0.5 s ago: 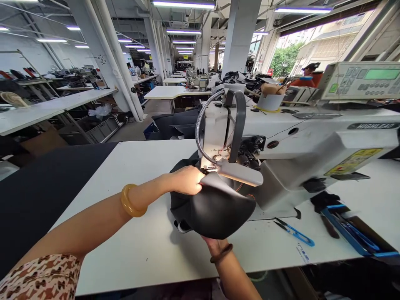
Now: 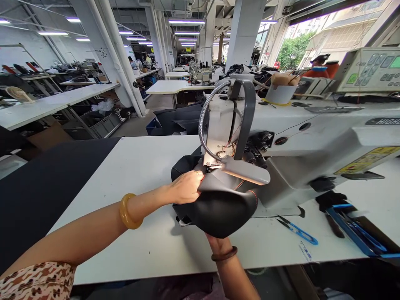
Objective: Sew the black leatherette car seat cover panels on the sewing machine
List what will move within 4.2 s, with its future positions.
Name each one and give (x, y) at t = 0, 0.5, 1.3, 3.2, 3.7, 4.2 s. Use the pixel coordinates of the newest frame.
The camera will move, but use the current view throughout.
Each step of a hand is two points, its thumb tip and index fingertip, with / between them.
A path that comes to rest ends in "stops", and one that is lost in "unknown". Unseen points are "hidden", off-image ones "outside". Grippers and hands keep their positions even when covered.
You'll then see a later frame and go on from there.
black leatherette car seat cover: (214, 204) (208, 198) (207, 183) (216, 191) (201, 172) (198, 169)
left hand: (197, 188)/(200, 189) (193, 188)/(194, 191) (200, 194)/(207, 192) (206, 187)/(212, 185) (209, 189)/(212, 187) (211, 190)/(215, 184)

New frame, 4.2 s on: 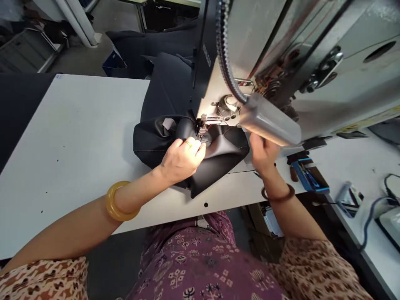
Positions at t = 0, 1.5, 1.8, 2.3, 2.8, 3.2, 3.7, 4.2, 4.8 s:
black leatherette car seat cover: (181, 127) (176, 140) (161, 139) (156, 123) (153, 126) (151, 125) (150, 124) (151, 124) (152, 129)
left hand: (198, 152)/(203, 145) (145, 148)/(136, 160) (137, 176)/(120, 192) (187, 144)/(191, 147) (188, 144)/(192, 146) (191, 145)/(196, 142) (189, 145)/(195, 143) (196, 150)/(196, 138) (194, 153)/(196, 144)
right hand: (237, 142)/(229, 134) (207, 151)/(199, 142) (208, 155)/(204, 149) (207, 155)/(203, 148) (208, 152)/(205, 145) (206, 157)/(204, 149) (209, 151)/(204, 148) (210, 146)/(206, 142) (209, 152)/(207, 146)

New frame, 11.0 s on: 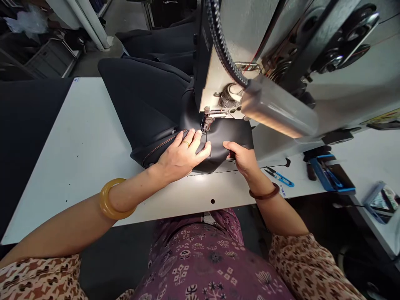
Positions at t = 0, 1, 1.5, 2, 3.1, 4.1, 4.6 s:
black leatherette car seat cover: (170, 115) (170, 113) (168, 111) (174, 110) (176, 111) (173, 106) (165, 106)
left hand: (195, 153)/(207, 144) (194, 148)/(207, 140) (197, 148)/(208, 136) (187, 153)/(207, 148) (186, 144)/(206, 136) (185, 143)/(204, 145) (181, 147)/(198, 143)
right hand: (223, 144)/(227, 148) (221, 136)/(223, 144) (222, 134)/(223, 140) (211, 155)/(211, 154) (224, 131)/(226, 144) (224, 122)/(227, 131) unknown

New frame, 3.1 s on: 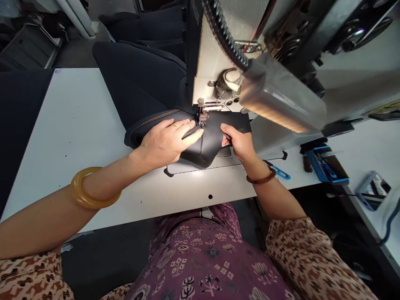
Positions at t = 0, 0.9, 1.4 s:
black leatherette car seat cover: (168, 104) (165, 100) (155, 99)
left hand: (180, 140)/(202, 131) (179, 139)/(200, 141) (176, 143)/(193, 140)
right hand: (220, 125)/(223, 140) (221, 115)/(224, 125) unknown

